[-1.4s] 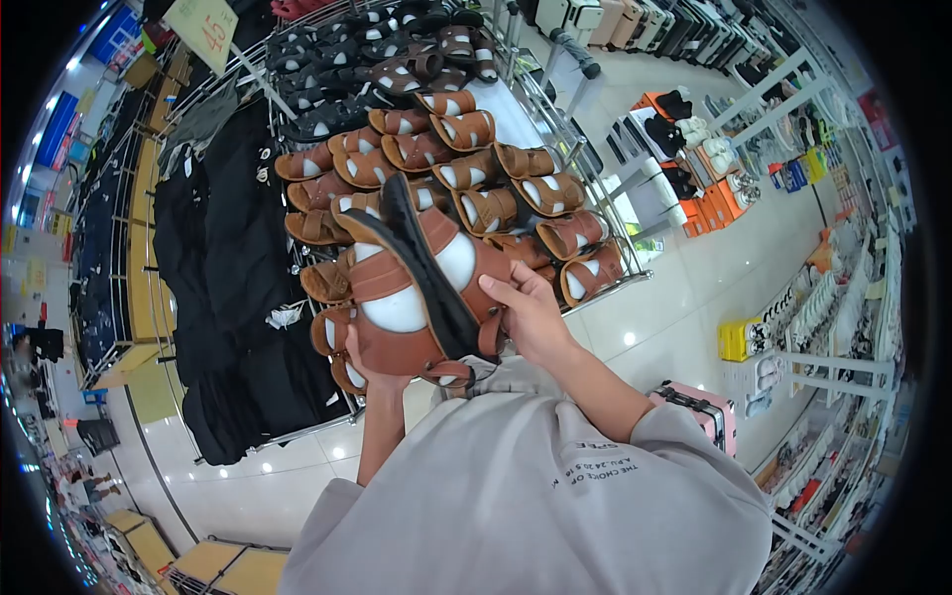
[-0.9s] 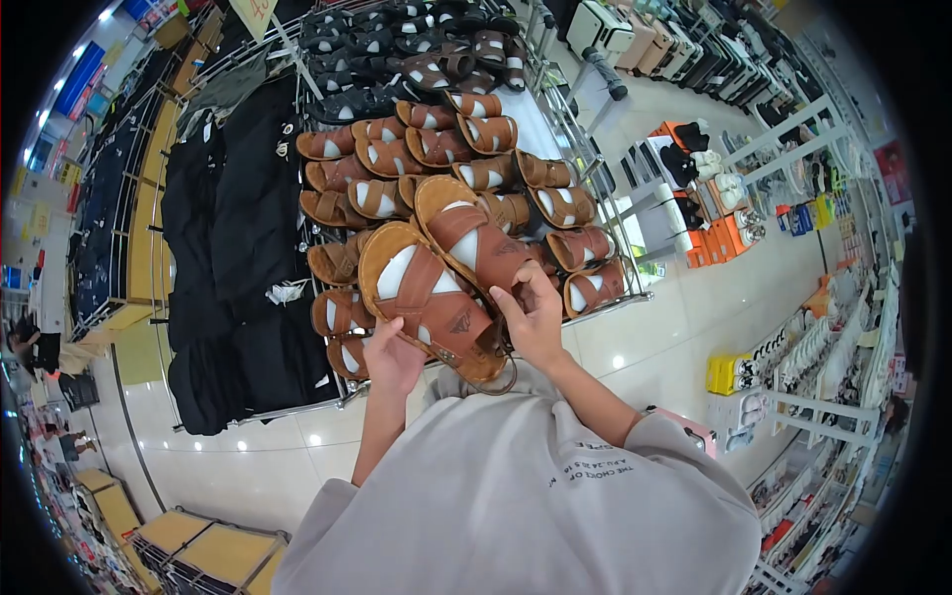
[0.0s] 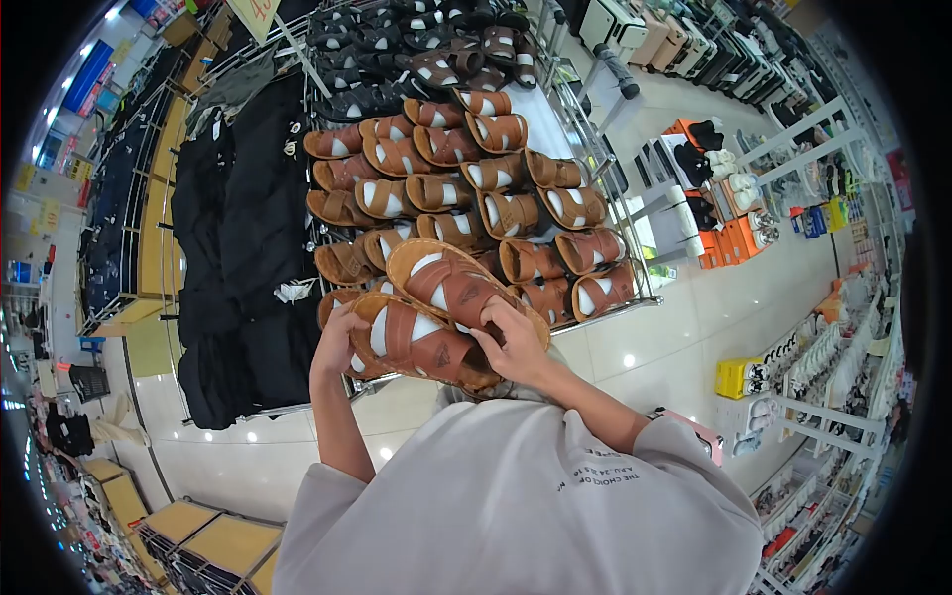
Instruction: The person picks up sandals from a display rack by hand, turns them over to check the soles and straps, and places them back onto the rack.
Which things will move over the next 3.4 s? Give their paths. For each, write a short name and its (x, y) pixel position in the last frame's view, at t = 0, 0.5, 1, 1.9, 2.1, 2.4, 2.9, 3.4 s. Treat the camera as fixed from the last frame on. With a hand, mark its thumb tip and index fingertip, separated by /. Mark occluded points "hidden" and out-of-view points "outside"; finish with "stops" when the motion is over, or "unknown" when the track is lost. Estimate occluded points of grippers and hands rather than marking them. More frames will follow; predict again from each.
pair of brown leather sandals: (439, 315) (444, 318) (447, 302) (515, 115) (531, 110) (526, 123) (543, 118) (543, 118)
left hand: (363, 320)/(378, 298) (386, 312)/(389, 304) (388, 288)/(389, 271) (475, 108)/(466, 104) (502, 92)/(490, 92) (501, 102)/(485, 102) (496, 159)/(486, 163) (418, 423)/(417, 414)
right hand: (477, 333)/(485, 324) (470, 345)/(469, 335) (472, 309)/(478, 298) (663, 287)/(663, 278) (700, 315)/(701, 306) (732, 355)/(733, 348) (756, 371)/(745, 374) (589, 541)/(576, 540)

